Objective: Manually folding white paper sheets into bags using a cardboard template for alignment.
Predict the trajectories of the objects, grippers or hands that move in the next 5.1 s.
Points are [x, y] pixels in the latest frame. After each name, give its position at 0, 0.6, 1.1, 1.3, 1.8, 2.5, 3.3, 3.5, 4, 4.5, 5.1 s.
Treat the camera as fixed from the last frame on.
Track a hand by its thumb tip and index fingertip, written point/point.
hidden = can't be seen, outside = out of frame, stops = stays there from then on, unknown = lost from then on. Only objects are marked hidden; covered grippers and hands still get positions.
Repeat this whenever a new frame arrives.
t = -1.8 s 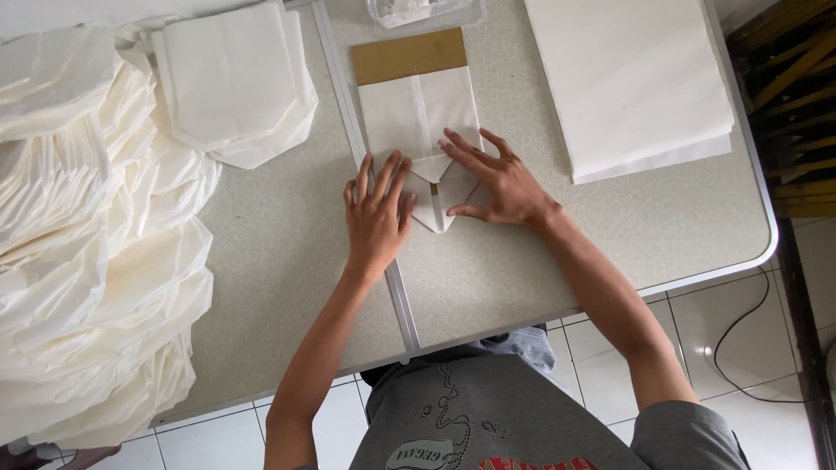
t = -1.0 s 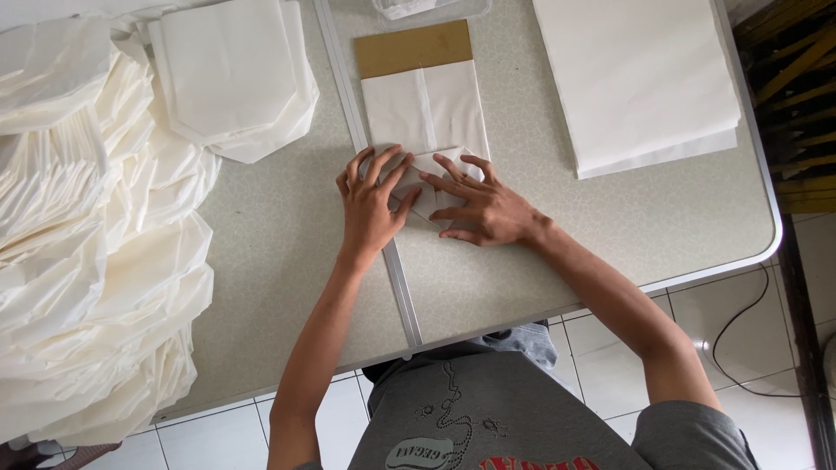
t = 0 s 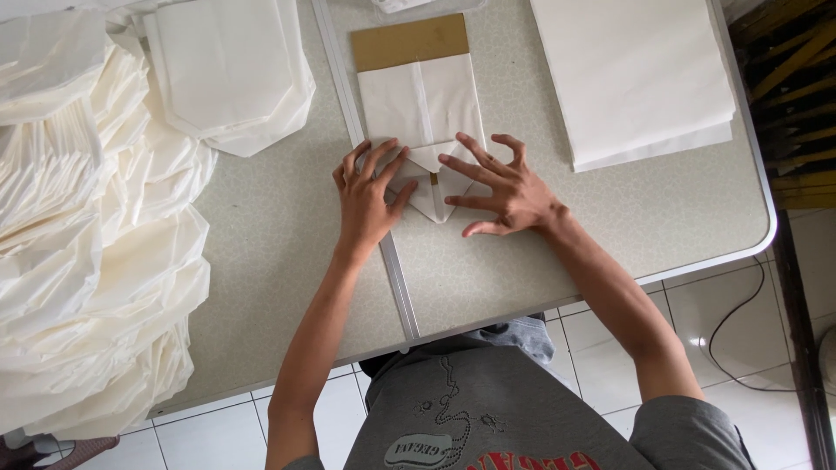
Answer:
left hand: [416, 182]/[408, 154] [417, 182]/[408, 152] [416, 184]/[408, 153] [416, 183]/[406, 153] [417, 209]/[415, 201] [414, 200]/[410, 201] [406, 186]/[406, 197] [410, 191]/[412, 198] [418, 196]/[423, 202] [423, 204]/[424, 204] [433, 216]/[429, 183]
right hand: [460, 240]/[447, 207] [461, 230]/[454, 207] [442, 232]/[449, 209] [443, 242]/[450, 220] [459, 206]/[446, 204] [456, 204]/[445, 191] [470, 189]/[463, 191] [475, 185]/[468, 188] [473, 177]/[472, 176] [460, 188]/[452, 172] [454, 197]/[445, 174]

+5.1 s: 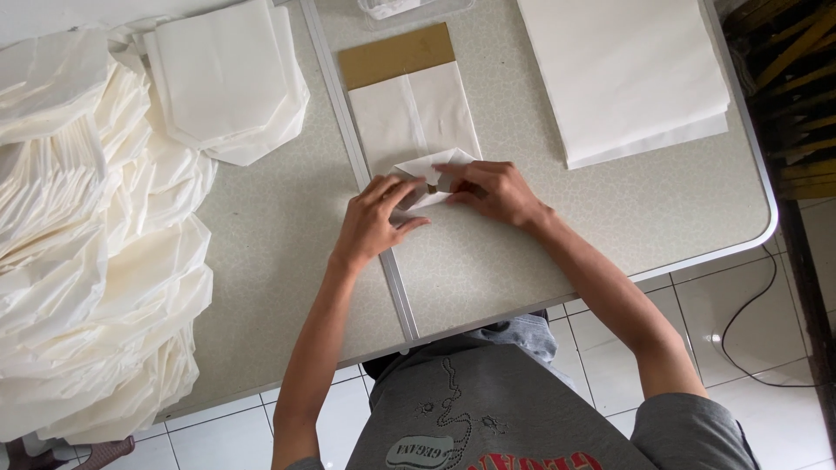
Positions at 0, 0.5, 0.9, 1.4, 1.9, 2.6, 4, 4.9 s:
left hand: [429, 217]/[423, 185] [427, 192]/[415, 186] [427, 187]/[419, 187] [409, 177]/[408, 170] [426, 193]/[415, 174] [426, 192]/[419, 179] [419, 184]/[418, 173] [429, 179]/[411, 161]
right hand: [448, 198]/[438, 175] [447, 192]/[443, 142] [444, 190]/[440, 148] [443, 185]/[440, 146] [443, 184]/[439, 154] [443, 184]/[439, 162] [445, 182]/[439, 157] [440, 177]/[431, 146]

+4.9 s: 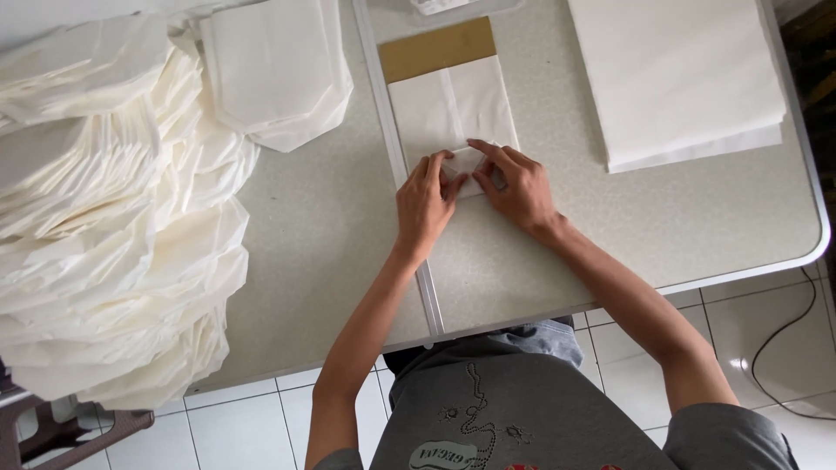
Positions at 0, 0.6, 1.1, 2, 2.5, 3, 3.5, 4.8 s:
left hand: [467, 176]/[450, 157] [456, 173]/[452, 174] stops

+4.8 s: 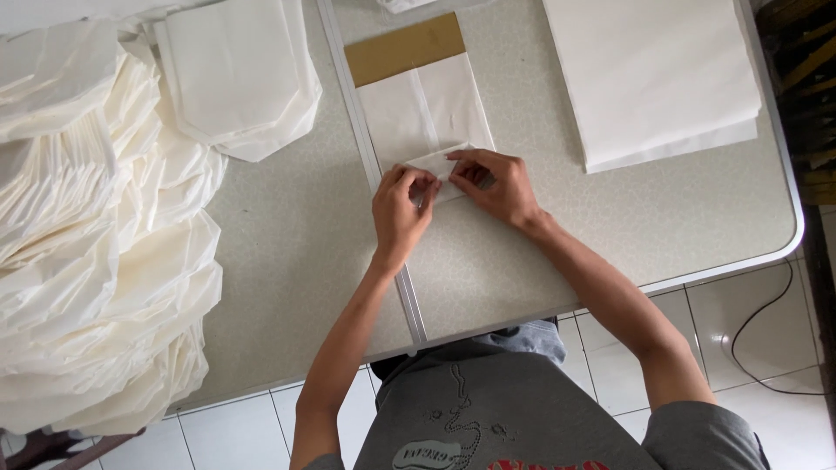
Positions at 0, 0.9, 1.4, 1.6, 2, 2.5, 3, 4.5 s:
left hand: [441, 182]/[432, 184] [422, 206]/[418, 188] [425, 214]/[417, 199] [429, 211]/[420, 203] [433, 211]/[427, 204] [433, 213]/[429, 206] [443, 218]/[439, 214] [422, 200]/[426, 190]
right hand: [454, 180]/[449, 157] [469, 167]/[454, 145] [463, 199]/[452, 166] [462, 199]/[454, 162] [464, 205]/[453, 168] [470, 208]/[451, 179] [459, 219]/[451, 190] [449, 253]/[450, 227]

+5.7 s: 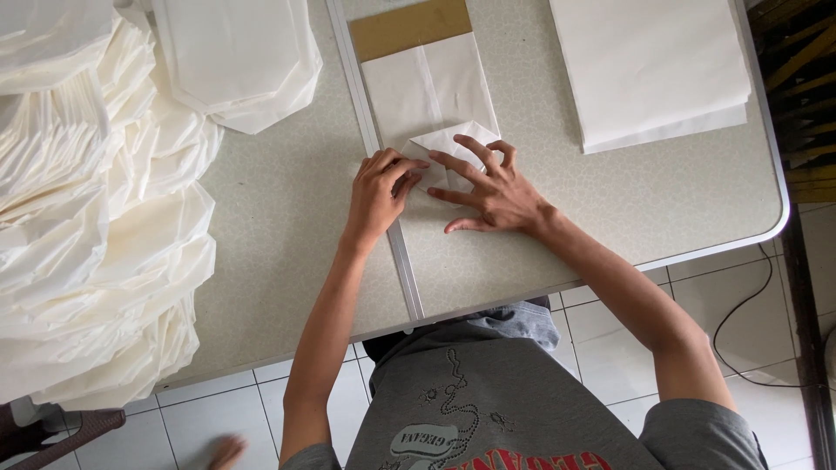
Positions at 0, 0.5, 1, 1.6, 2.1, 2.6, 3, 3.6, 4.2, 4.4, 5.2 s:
left hand: [420, 174]/[426, 168] [420, 174]/[428, 168] [424, 172]/[433, 174] [420, 173]/[448, 165] [411, 186]/[444, 171] [424, 196]/[430, 182] [424, 188]/[423, 187] [427, 179]/[425, 175] [431, 168]/[423, 170] [436, 163]/[429, 164] [439, 145]/[433, 127]
right hand: [440, 235]/[429, 195] [457, 241]/[452, 210] [445, 230]/[444, 200] [469, 181]/[481, 189] [462, 217]/[459, 203] [480, 196]/[463, 194] [477, 180]/[468, 155] [471, 172]/[469, 133] [469, 168]/[465, 137] [463, 165]/[459, 136] [448, 147]/[460, 106]

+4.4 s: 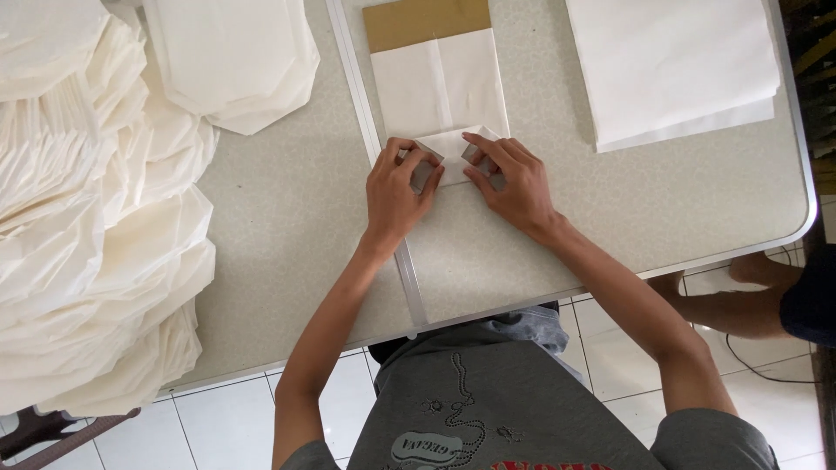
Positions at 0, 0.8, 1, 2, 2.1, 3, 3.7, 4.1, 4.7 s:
left hand: [441, 165]/[434, 166] [444, 145]/[438, 127] [449, 158]/[435, 127] [435, 180]/[441, 141] [429, 182]/[440, 145] [442, 168]/[430, 117] [448, 155]/[443, 138] [450, 154]/[453, 123] [401, 167]/[439, 137]
right hand: [470, 167]/[465, 136] [454, 147]/[467, 104] [451, 156]/[459, 112] [478, 166]/[469, 119] [486, 165]/[472, 123] [455, 164]/[471, 102] [453, 153]/[465, 107] [455, 153]/[454, 107] [504, 146]/[479, 85]

